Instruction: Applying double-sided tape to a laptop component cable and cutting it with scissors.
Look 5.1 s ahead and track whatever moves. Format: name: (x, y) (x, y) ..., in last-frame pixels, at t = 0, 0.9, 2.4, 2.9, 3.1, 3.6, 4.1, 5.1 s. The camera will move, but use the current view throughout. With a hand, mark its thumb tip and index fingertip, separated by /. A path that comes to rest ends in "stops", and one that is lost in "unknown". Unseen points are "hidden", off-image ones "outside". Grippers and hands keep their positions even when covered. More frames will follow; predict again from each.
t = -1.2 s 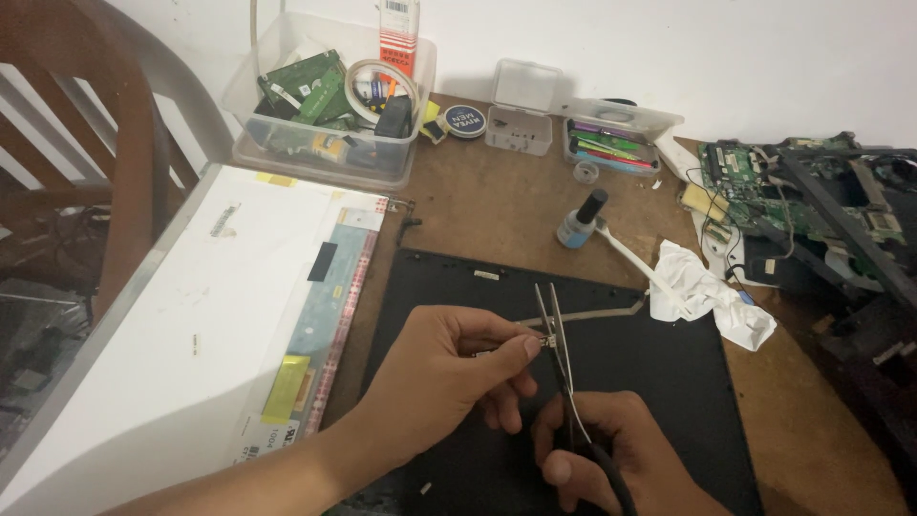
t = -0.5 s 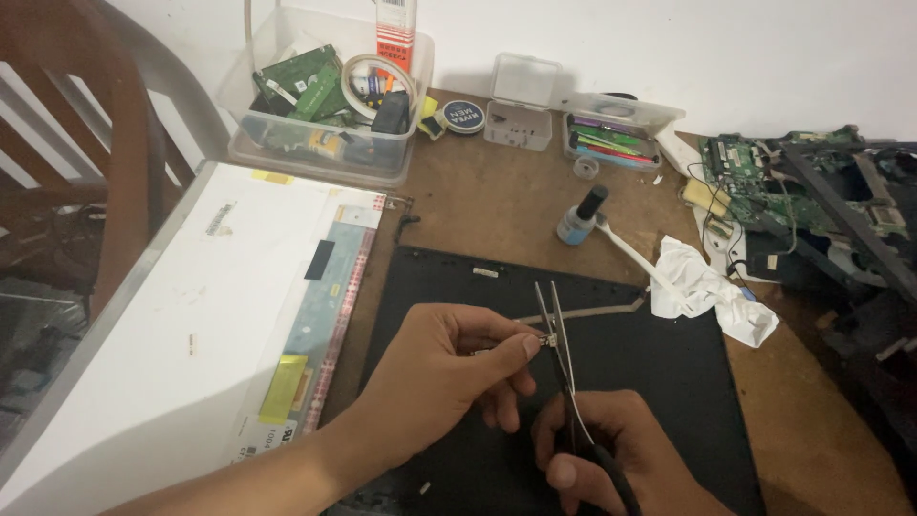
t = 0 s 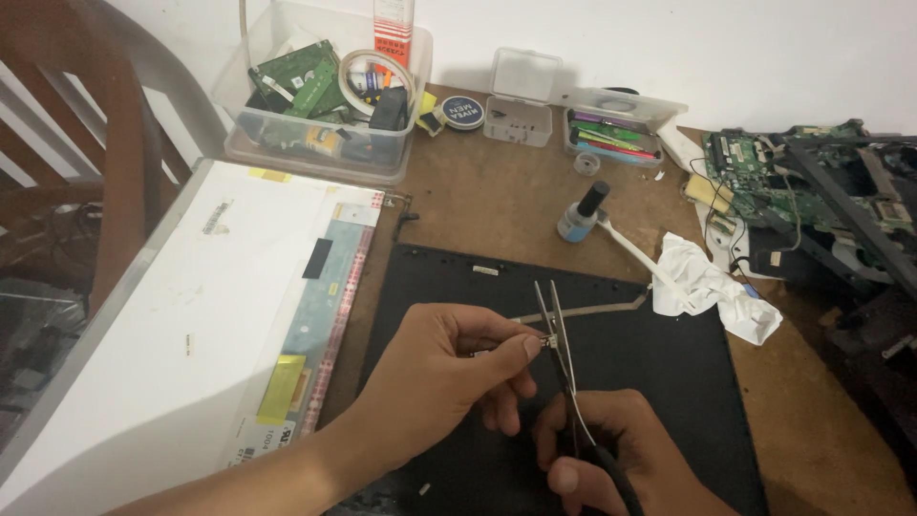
black-handled metal scissors: (572, 398) (570, 398) (743, 288) (740, 319) (743, 307) stops
small narrow laptop circuit component: (533, 343) (531, 342) (510, 319) (509, 310) (502, 281) (413, 215) (485, 248) (525, 285)
left hand: (529, 339)/(542, 356) (528, 339)/(539, 354) (511, 311)/(518, 329) (505, 308)/(517, 315) (493, 284)/(493, 283) (416, 215)/(415, 211) (485, 258)/(492, 244) (520, 302)/(507, 306)
right hand: (552, 459)/(557, 469) (534, 459)/(546, 460) (767, 327)/(765, 303) (762, 342)/(749, 311) (741, 312)/(742, 289) (689, 262)/(698, 244) (649, 185)/(649, 170) (643, 169)/(644, 147)

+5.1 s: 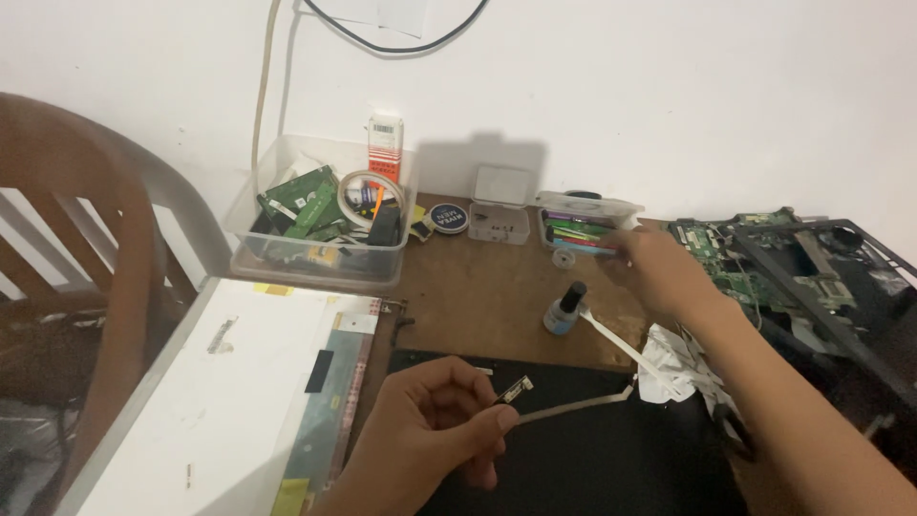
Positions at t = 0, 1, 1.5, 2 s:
small narrow laptop circuit component: (512, 393) (492, 397) (485, 394) (483, 396)
left hand: (509, 410)/(496, 412) (495, 401)/(487, 404) (489, 401)/(483, 403) (487, 400)/(481, 402)
right hand: (606, 268)/(604, 249) (606, 231)/(605, 230) (602, 220)/(601, 214) (592, 235)/(581, 232)

